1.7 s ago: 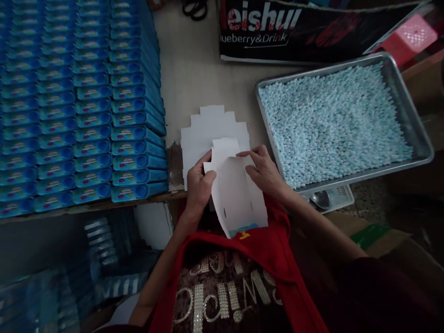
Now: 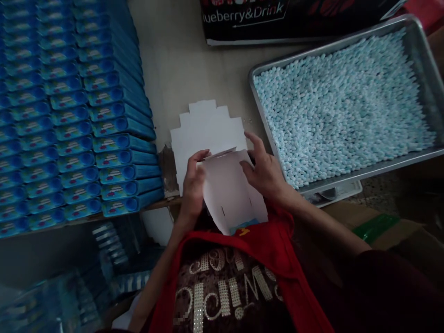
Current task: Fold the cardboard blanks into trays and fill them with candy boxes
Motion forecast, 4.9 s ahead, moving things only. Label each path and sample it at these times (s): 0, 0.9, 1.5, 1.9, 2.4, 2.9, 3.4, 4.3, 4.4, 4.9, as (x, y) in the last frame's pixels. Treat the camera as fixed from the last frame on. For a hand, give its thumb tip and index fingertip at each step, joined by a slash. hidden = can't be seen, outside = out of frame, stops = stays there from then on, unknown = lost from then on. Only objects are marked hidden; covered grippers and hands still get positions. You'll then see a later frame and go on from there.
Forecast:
white and teal cardboard tray blank: (232, 191) (240, 195) (241, 193) (232, 180) (225, 168) (226, 166) (227, 168) (209, 170) stops
left hand: (200, 161)/(208, 153) (221, 170)/(225, 156) (198, 182)/(194, 169) (205, 198)/(212, 190) (228, 174)/(222, 180) (224, 186)/(214, 183) (200, 171)/(206, 178) (213, 178)/(208, 182) (214, 181)/(209, 185) (217, 188)/(205, 189)
right hand: (243, 162)/(240, 135) (228, 153)/(229, 153) (215, 159)/(221, 159) unknown

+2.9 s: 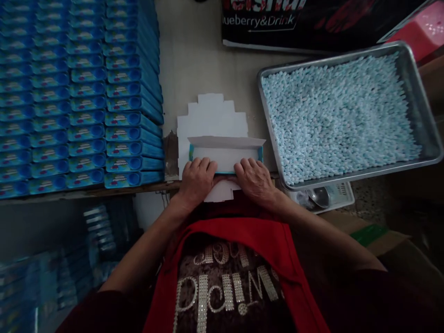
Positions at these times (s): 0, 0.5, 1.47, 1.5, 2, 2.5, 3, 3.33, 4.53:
white and teal cardboard tray blank: (226, 157) (228, 158) (211, 158) (210, 159) (210, 162) outside hidden hidden hidden
white and teal cardboard tray blank: (212, 125) (212, 125) (212, 125) (212, 125) (212, 125) (212, 125) (212, 125) (216, 155) (228, 174)
left hand: (223, 176)/(213, 173) (202, 157)/(206, 165) (214, 165)/(208, 170) (214, 168)/(209, 173) (215, 177)/(204, 177) (208, 113)/(190, 86) (213, 121)/(202, 94) (213, 120)/(204, 95) (198, 141)/(205, 123)
right hand: (231, 175)/(236, 173) (251, 155)/(232, 160) (227, 173)/(222, 167) (227, 175)/(222, 168) (219, 176)/(225, 171) outside (234, 115)/(233, 94) (231, 122)/(237, 106) (242, 144)/(238, 130)

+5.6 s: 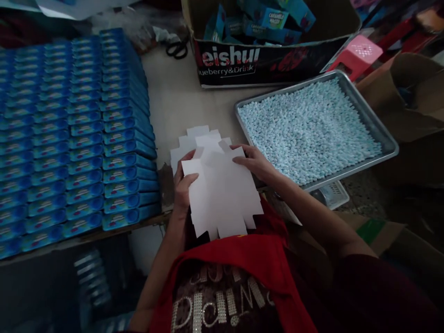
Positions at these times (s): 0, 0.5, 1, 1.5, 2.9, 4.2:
white and teal cardboard tray blank: (221, 190) (226, 193) (228, 192) (225, 195) (209, 160) (231, 203)
left hand: (200, 175)/(195, 155) (208, 155)/(197, 146) (206, 154)/(203, 155) (207, 163)/(212, 155) (181, 204)/(174, 196) (215, 183)/(209, 166)
right hand: (234, 159)/(228, 151) (226, 153)/(221, 153) (228, 159)/(222, 145) (218, 157)/(214, 149) (245, 163)/(256, 154) (238, 174)/(228, 167)

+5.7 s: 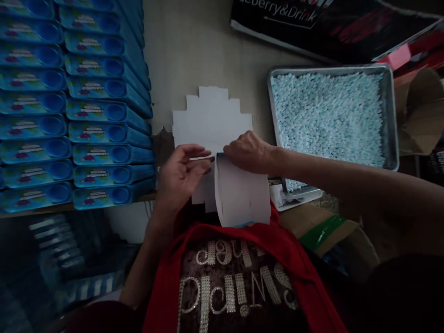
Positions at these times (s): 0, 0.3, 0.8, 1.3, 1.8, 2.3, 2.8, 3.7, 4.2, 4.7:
white and teal cardboard tray blank: hidden (235, 175) (229, 156) (226, 154) (233, 169) (238, 160) (228, 154) hidden hidden hidden
white and teal cardboard tray blank: (208, 128) (208, 128) (208, 128) (208, 128) (208, 128) (208, 128) (208, 128) (208, 128) (208, 128) (242, 161)
left hand: (208, 163)/(205, 150) (209, 188)/(221, 183) (227, 161)/(222, 166) (223, 173)/(209, 170) (198, 160)/(209, 170) (221, 174)/(221, 171) (224, 170)/(215, 164) (216, 114)/(201, 82) (210, 109)/(205, 87) (216, 90)/(185, 53)

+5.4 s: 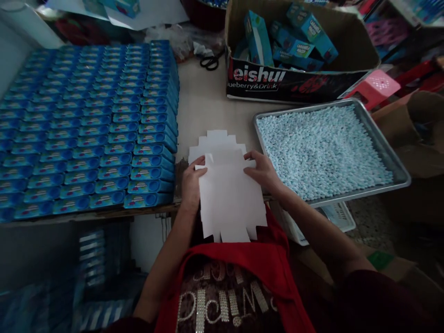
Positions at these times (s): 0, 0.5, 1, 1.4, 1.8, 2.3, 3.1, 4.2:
white and teal cardboard tray blank: (230, 196) (232, 196) (235, 198) (240, 196) (237, 195) (234, 192) (238, 195) (233, 198)
left hand: (208, 170)/(206, 158) (216, 175)/(223, 162) (216, 175)/(220, 168) (221, 154)/(216, 152) (225, 158)/(224, 162) (225, 158)/(224, 162) (231, 159)/(232, 163) (216, 170)/(213, 162)
right hand: (246, 170)/(241, 161) (242, 169)/(243, 164) (245, 174)/(234, 168) (244, 166)/(241, 157) (246, 171)/(238, 156) (244, 168)/(235, 157) (247, 168)/(237, 163) (221, 167)/(225, 165)

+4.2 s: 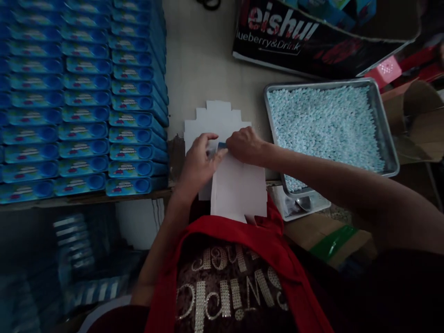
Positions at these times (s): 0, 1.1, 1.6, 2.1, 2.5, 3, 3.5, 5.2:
white and teal cardboard tray blank: (239, 183) (227, 167) (229, 171) (237, 180) (244, 179) (249, 190) (246, 183) (244, 180)
left hand: (222, 152)/(219, 141) (212, 169)/(211, 150) (213, 173)/(210, 143) (221, 176)/(224, 142) (224, 175)/(231, 147) (227, 179)/(236, 154) (239, 163)/(226, 142) (216, 192)/(222, 182)
right hand: (223, 147)/(227, 145) (246, 158)/(233, 130) (237, 152)/(235, 131) (226, 140)/(227, 121) (254, 157)/(252, 142) (259, 164)/(243, 158) (253, 157)/(249, 143) (220, 151)/(223, 153)

